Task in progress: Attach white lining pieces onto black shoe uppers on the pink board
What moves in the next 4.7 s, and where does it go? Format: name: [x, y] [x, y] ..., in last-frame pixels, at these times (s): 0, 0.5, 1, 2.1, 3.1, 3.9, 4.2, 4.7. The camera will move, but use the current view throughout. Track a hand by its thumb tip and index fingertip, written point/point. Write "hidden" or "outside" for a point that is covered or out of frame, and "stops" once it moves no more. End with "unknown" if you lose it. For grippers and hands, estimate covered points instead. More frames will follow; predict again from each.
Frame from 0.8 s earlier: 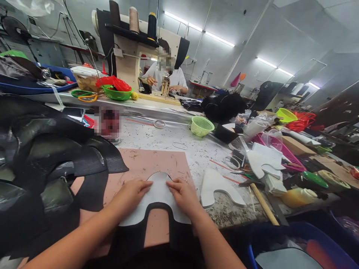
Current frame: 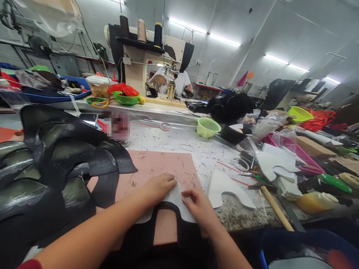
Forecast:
black shoe upper: [166, 206] [175, 205] [167, 203] [165, 208] [161, 208] [169, 211] [167, 210] [164, 207]
white lining piece: [174, 196] [182, 197] [172, 194] [156, 196] [154, 196] [165, 194] [163, 195] [163, 192]
left hand: [169, 185]/[176, 185] [178, 194]/[184, 188] [171, 182]/[176, 180] [143, 250]/[149, 233] outside/[151, 225] outside/[142, 249] outside/[136, 254] outside/[135, 254]
right hand: [182, 199]/[179, 195] [197, 213]/[193, 214] [195, 219]/[190, 221] [165, 186]/[156, 181] [159, 211]/[156, 188] [137, 221]/[134, 227] [135, 228]/[135, 232] [174, 173]/[171, 177]

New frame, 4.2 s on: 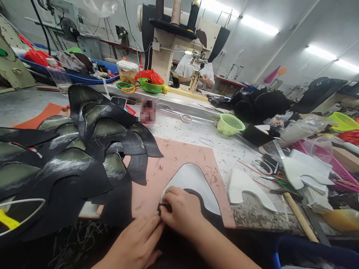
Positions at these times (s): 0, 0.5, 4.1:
left hand: [154, 243]/[165, 223] [168, 248]/[164, 223] unknown
right hand: [165, 203]/[164, 206] [198, 161]/[196, 165] [250, 184]/[247, 180]

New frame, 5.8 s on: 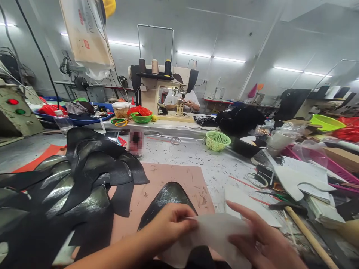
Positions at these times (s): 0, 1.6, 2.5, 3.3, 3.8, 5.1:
black shoe upper: [170, 199] [170, 199] [170, 209] [170, 210] [179, 209] [163, 214]
white lining piece: [213, 233] [171, 210] [171, 198] [171, 198] [186, 203] [164, 199]
left hand: [202, 227]/[193, 233] [158, 212]/[164, 196] [159, 199]/[164, 193] [162, 196]/[166, 195] [182, 199]/[187, 194] [147, 256]/[162, 217]
right hand: [234, 238]/[228, 209] [185, 215]/[178, 206] [180, 200]/[173, 193] [181, 198]/[175, 193] [199, 222]/[197, 224] [165, 207]/[167, 185]

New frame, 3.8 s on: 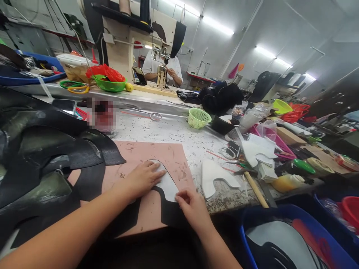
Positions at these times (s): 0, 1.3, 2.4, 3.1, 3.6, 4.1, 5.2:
black shoe upper: [157, 190] [138, 198] [146, 201] [137, 202] [151, 195] [167, 208] hidden
white lining piece: [165, 182] [140, 181] [148, 182] [146, 182] [159, 179] [172, 193] hidden
left hand: [160, 178]/[165, 173] [122, 239]/[138, 198] outside/[124, 238] outside/[118, 241] [154, 178]/[154, 172] [172, 208]/[174, 179] [84, 203]/[86, 186]
right hand: [177, 197]/[175, 199] [142, 188]/[144, 166] [120, 212]/[121, 215] [160, 155]/[162, 160] [170, 171]/[167, 173] outside/[204, 262] [214, 170]/[211, 170]

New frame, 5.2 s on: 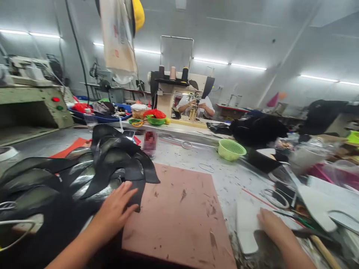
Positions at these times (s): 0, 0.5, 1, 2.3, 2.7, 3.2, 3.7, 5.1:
black shoe upper: [104, 196] [106, 209] [105, 192] [202, 208] [203, 201] [192, 196] stops
white lining piece: [247, 217] [247, 217] [247, 217] [247, 217] [247, 217] [238, 232] [241, 227] hidden
left hand: [135, 205]/[137, 192] [91, 199]/[91, 193] [104, 174]/[103, 177] [200, 183]/[203, 189] [189, 211]/[194, 214] [252, 219]/[247, 208] [246, 210]/[242, 198] unknown

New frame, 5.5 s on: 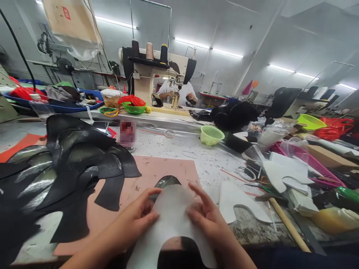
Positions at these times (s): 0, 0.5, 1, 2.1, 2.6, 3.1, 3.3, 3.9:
black shoe upper: [168, 182] [168, 182] [171, 203] [174, 201] [180, 201] [172, 202] [170, 204] [148, 237]
white lining piece: [173, 217] [172, 210] [171, 188] [183, 193] [187, 193] [174, 191] [168, 195] [166, 190]
left hand: [160, 211]/[161, 193] [155, 213]/[162, 207] [157, 190]/[162, 186] unknown
right hand: [188, 212]/[186, 187] [182, 216]/[175, 208] [179, 192]/[172, 185] [192, 206]/[189, 205] [198, 215]/[190, 212] [186, 194]/[178, 189] [172, 182]/[164, 174] [148, 213]/[151, 194]

